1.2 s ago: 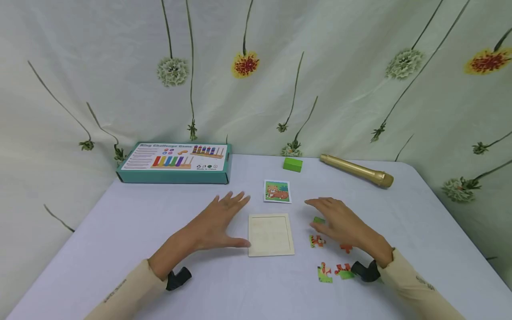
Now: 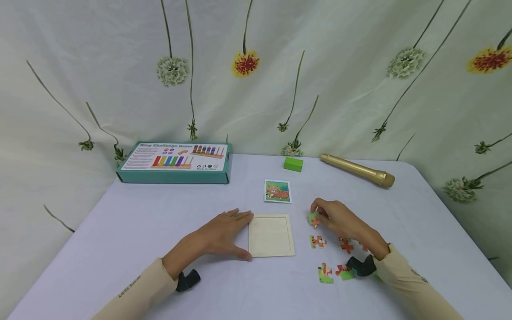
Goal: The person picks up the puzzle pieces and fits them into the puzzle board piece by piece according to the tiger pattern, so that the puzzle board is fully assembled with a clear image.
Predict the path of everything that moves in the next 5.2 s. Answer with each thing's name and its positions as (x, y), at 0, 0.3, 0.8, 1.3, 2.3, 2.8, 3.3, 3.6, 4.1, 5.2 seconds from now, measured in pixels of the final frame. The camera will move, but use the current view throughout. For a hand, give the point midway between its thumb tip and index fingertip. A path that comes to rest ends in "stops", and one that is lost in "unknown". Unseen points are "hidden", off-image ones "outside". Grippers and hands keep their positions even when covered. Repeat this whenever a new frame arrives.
green and orange corner puzzle piece: (314, 219) (301, 216) (279, 222) (265, 220) (258, 223) stops
right hand: (303, 216) (292, 213) (269, 217) (257, 216) (250, 219) (250, 220) (248, 223) (248, 223) (248, 222) (304, 214)

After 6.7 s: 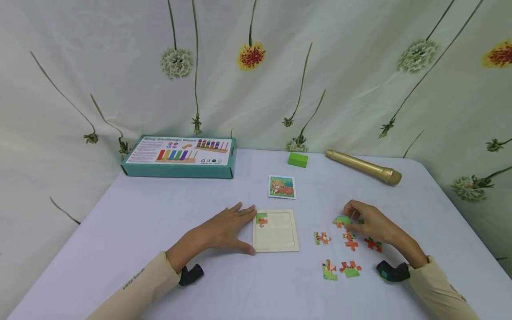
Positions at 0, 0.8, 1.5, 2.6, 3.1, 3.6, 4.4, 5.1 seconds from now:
green and orange edge puzzle piece: (342, 221) (322, 207) (290, 213) (274, 217) stops
right hand: (334, 221) (312, 206) (282, 210) (266, 213) (265, 213) (263, 214) (264, 215) (269, 212)

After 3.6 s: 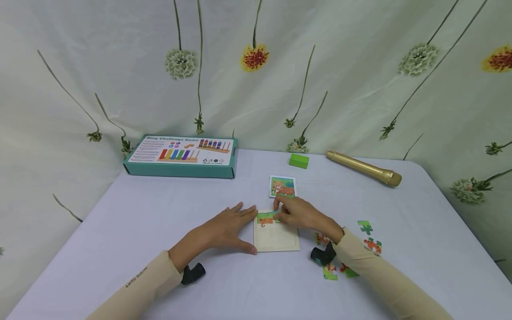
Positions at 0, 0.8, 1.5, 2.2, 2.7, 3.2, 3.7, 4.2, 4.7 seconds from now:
right hand: (264, 214) (265, 214) (270, 212) (335, 210) (352, 224) (353, 225) (352, 222) (350, 219) (352, 217)

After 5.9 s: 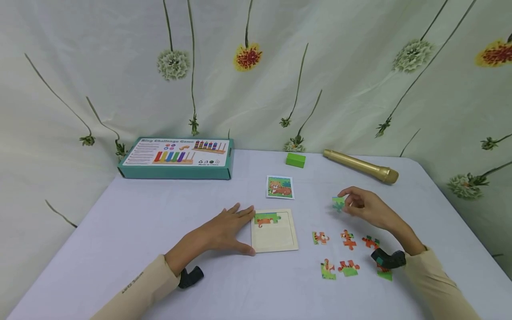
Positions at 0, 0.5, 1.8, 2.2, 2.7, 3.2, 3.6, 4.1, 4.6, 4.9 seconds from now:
green and teal corner puzzle piece: (339, 204) (329, 202) (294, 211) (285, 214) (283, 217) stops
right hand: (330, 204) (320, 202) (287, 211) (279, 213) (276, 217) stops

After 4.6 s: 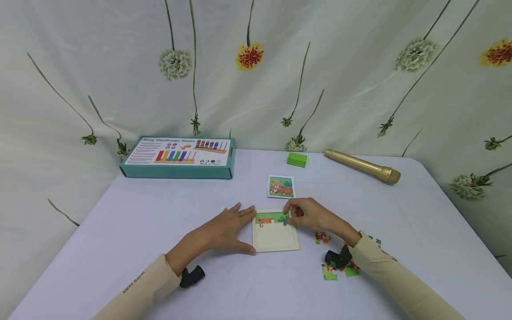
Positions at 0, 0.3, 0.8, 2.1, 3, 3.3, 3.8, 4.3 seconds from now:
right hand: (275, 219) (277, 216) (299, 217) (311, 238) (309, 237) (310, 238) (310, 238) (310, 234)

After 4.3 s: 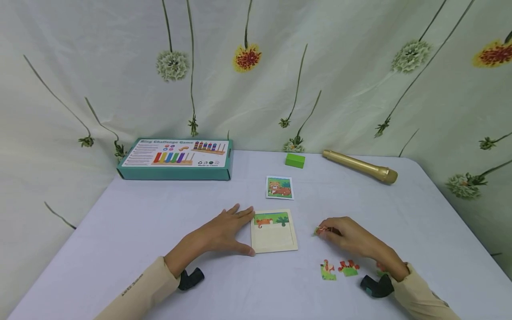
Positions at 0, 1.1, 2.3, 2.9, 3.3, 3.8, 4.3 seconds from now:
tiger face puzzle piece: (320, 231) (306, 223) (277, 224) (265, 226) stops
right hand: (309, 234) (296, 221) (269, 221) (256, 225) stops

